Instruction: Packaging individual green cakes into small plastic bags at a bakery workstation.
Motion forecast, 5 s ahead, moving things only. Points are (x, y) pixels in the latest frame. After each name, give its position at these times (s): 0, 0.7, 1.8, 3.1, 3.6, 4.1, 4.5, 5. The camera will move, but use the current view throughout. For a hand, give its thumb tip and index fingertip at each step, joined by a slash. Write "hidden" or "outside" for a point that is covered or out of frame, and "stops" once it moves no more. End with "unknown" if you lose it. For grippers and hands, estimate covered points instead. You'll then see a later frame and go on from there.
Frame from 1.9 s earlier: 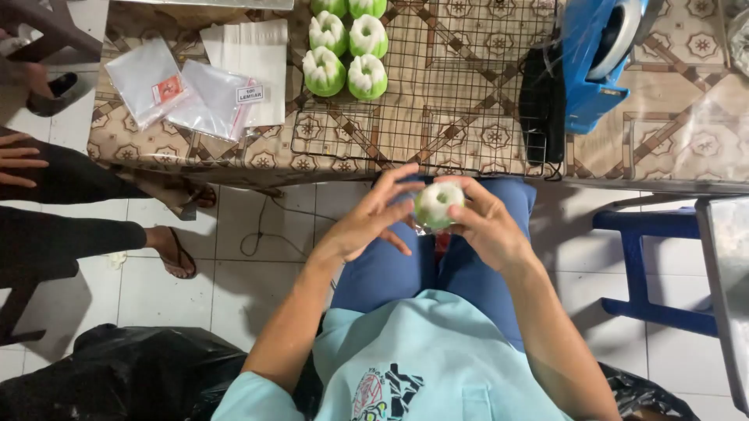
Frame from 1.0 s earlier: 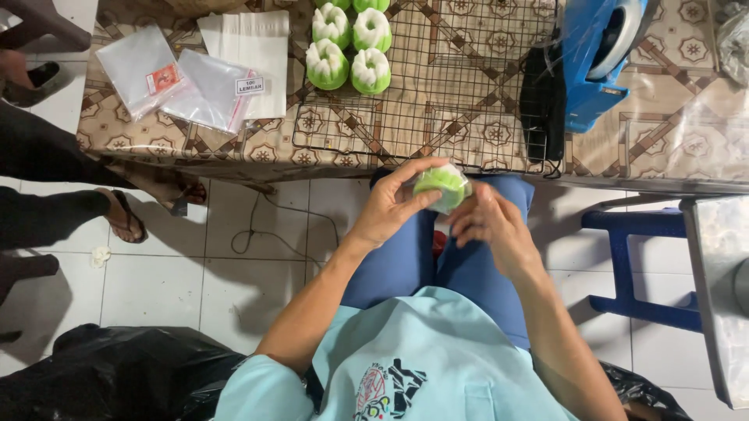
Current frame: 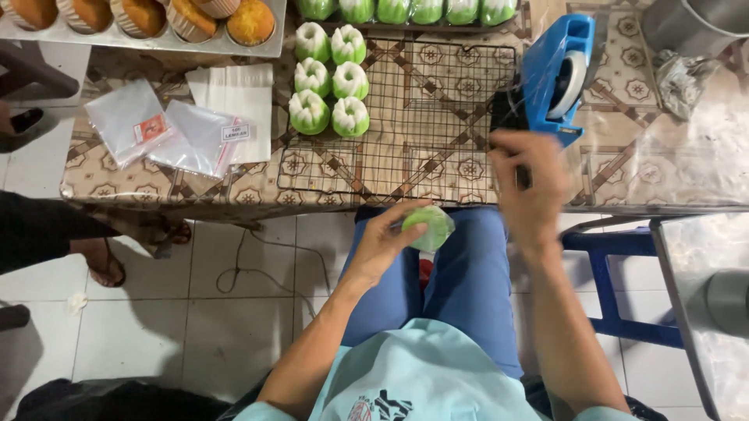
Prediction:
green cake in clear bag: (427, 228) (382, 219) (403, 220) (416, 235) (426, 239) (431, 246) (434, 239) (432, 238)
left hand: (426, 226)/(425, 199) (379, 221)/(380, 198) (400, 215)/(400, 194) (423, 234)/(418, 206) (420, 232)/(426, 208) (421, 239)/(437, 219) (419, 236)/(433, 213) (422, 236)/(432, 208)
right hand: (500, 148)/(492, 142) (561, 104)/(556, 120) (555, 154)/(551, 159) (432, 223)/(452, 231) (433, 227)/(461, 232) (444, 233)/(444, 222) (450, 215)/(435, 204) (449, 217)/(436, 201)

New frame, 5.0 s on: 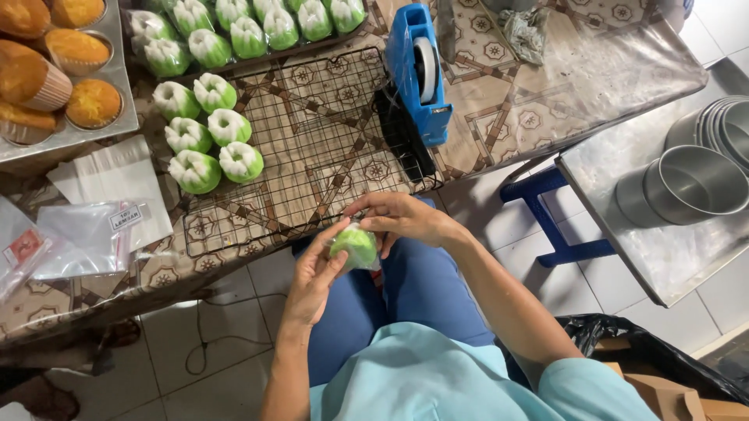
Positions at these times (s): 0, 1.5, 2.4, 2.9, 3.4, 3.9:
green cake in clear bag: (355, 248) (377, 282) (373, 277) (347, 229) (334, 223) (332, 220)
left hand: (345, 250)/(346, 220) (370, 289)/(376, 263) (356, 274)/(358, 246) (342, 239)/(333, 205) (333, 234)/(322, 202) (341, 232)/(320, 199)
right hand: (360, 224)/(346, 212) (323, 400)/(321, 411) (358, 280)/(341, 271) (455, 107)/(457, 100) (430, 91)/(431, 100) (441, 108)/(445, 123)

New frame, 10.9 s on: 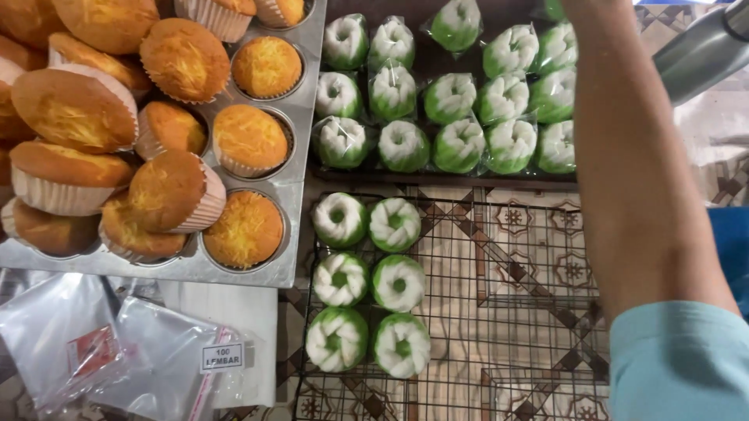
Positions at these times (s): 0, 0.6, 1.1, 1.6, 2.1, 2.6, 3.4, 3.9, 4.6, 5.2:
green cake in clear bag: (456, 25) (445, 35) (457, 59) stops
pack of plastic bags with white label: (170, 360) (170, 360) (170, 360) (170, 360) (170, 360) (170, 360) (170, 360) (168, 367) (203, 371) (207, 358)

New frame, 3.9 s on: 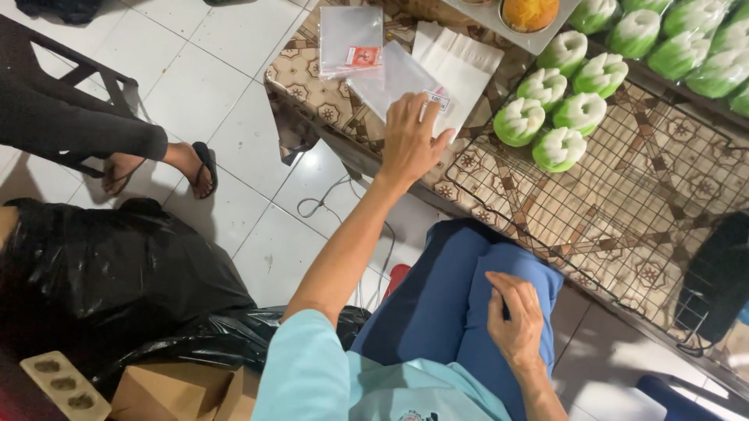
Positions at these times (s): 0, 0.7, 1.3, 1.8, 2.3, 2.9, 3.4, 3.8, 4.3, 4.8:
pack of plastic bags with white label: (398, 85) (408, 105) stops
left hand: (450, 122)/(433, 100) (430, 140)/(430, 131) (431, 149)/(443, 130) (424, 142)/(430, 127) (431, 134)/(435, 123) (434, 128)/(431, 135) (443, 139)/(438, 127) (434, 136)/(435, 127) (426, 132)/(434, 126) (425, 133)/(431, 134)
right hand: (500, 288)/(488, 276) (505, 291)/(489, 278) (505, 290)/(488, 278) (506, 292)/(488, 280) (505, 292)/(487, 282) (497, 288)/(480, 278) (496, 286)/(479, 276) (497, 287)/(479, 277) (496, 288)/(479, 278) (461, 211)/(454, 203)

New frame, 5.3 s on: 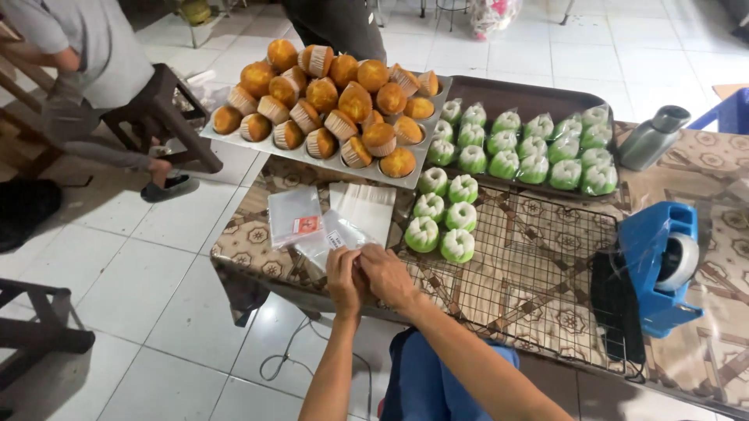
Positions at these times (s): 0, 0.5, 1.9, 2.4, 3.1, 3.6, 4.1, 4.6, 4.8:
pack of plastic bags with white label: (332, 243) (333, 241) (329, 243) (338, 243) (348, 247) (343, 255) stops
single clear plastic bag: hidden hidden hidden hidden (398, 263) (499, 289) (540, 329) (526, 339) (527, 345)
left hand: (353, 259)/(359, 252) (353, 259)/(358, 251) (356, 255)/(354, 257) (365, 264)/(357, 258) (360, 260)/(357, 262) (454, 294)/(455, 279) (522, 333)/(520, 337) (521, 347)/(525, 330) (514, 349)/(497, 359)
right hand: (364, 265)/(359, 263) (359, 263)/(358, 264) (363, 250)/(358, 249) (365, 258)/(360, 250) (435, 245)/(423, 242) (529, 260)/(523, 260) (577, 338)/(569, 323) (544, 335)/(540, 332) (547, 339)/(545, 320)

